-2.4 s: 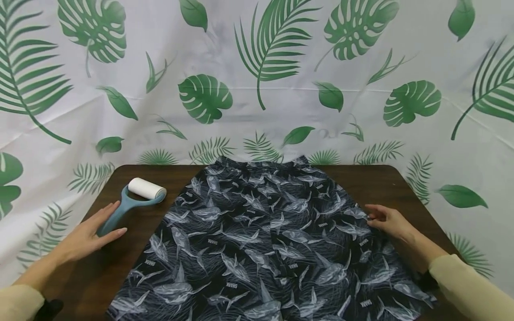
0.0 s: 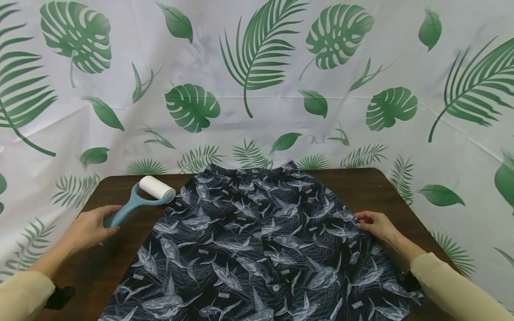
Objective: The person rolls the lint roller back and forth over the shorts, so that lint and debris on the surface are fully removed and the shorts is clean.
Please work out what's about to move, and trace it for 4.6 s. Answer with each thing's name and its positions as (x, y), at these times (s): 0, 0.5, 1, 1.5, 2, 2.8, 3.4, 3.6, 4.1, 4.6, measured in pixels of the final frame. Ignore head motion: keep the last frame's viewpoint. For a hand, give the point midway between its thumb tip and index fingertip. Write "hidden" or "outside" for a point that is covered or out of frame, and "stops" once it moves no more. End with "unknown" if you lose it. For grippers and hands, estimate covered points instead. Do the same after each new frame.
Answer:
blue lint roller with white roll: (138, 202) (202, 182) (262, 181) (291, 179) (298, 181) (268, 182) (225, 185) (208, 188) (186, 190) (163, 197)
left hand: (122, 217) (187, 192) (247, 186) (279, 183) (286, 184) (254, 186) (209, 190) (193, 194) (169, 198) (145, 208)

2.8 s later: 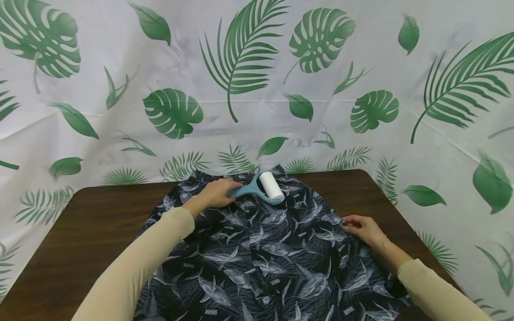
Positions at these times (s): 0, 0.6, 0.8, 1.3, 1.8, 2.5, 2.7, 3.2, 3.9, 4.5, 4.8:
blue lint roller with white roll: (255, 188) (210, 193) (192, 196) (168, 199) (143, 209) (157, 212) (170, 209) (207, 204) (254, 201) (287, 198) (300, 198)
left hand: (241, 192) (194, 199) (176, 203) (150, 208) (124, 220) (137, 222) (152, 219) (191, 210) (239, 206) (273, 202) (287, 202)

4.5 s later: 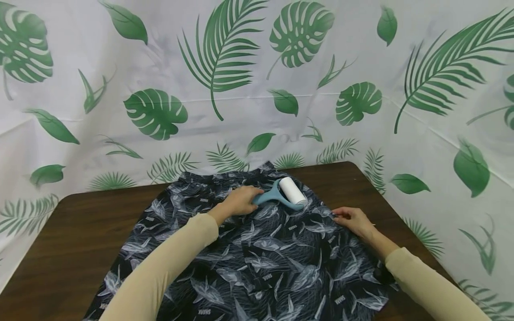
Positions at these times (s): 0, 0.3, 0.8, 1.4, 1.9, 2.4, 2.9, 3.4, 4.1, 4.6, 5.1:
blue lint roller with white roll: (276, 194) (289, 193) (302, 202) (271, 213) (224, 221) (177, 226) (137, 230) (118, 235) (112, 245) (151, 239) (198, 226)
left hand: (263, 199) (277, 198) (288, 205) (255, 216) (204, 226) (156, 234) (114, 240) (93, 247) (86, 258) (129, 248) (178, 232)

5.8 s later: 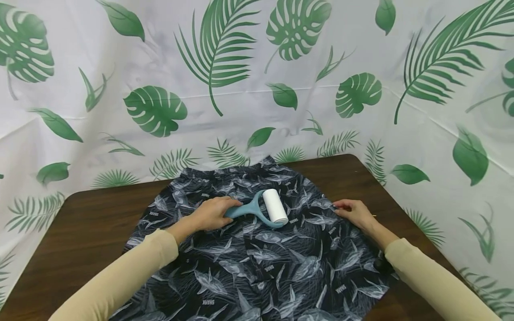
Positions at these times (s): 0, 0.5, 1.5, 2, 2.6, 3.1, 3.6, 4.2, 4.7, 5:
blue lint roller with white roll: (256, 208) (287, 201) (309, 206) (290, 219) (232, 233) (175, 240) (136, 245) (104, 256) (91, 265) (110, 263)
left hand: (240, 213) (272, 205) (294, 209) (273, 221) (213, 236) (155, 247) (114, 256) (78, 269) (62, 278) (83, 274)

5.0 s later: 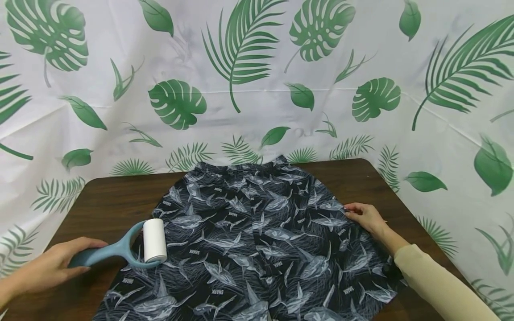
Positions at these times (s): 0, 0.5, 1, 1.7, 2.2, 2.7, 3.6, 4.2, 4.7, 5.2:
blue lint roller with white roll: (127, 248) (180, 240) (228, 231) (284, 221) (314, 213) (321, 210) (329, 222) (292, 239) (239, 245) (188, 249)
left hand: (102, 256) (158, 246) (209, 235) (267, 225) (298, 217) (306, 214) (314, 225) (273, 240) (219, 247) (168, 252)

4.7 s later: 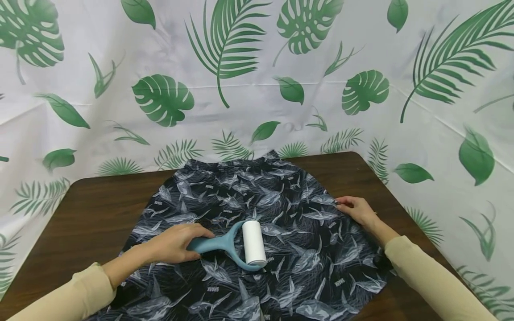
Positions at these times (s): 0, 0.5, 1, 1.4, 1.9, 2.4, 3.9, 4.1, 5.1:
blue lint roller with white roll: (230, 243) (179, 249) (127, 253) (97, 257) (95, 262) (159, 259) (283, 243) (297, 238) (327, 228)
left hand: (211, 246) (158, 253) (103, 259) (69, 264) (67, 271) (136, 266) (264, 246) (279, 241) (313, 235)

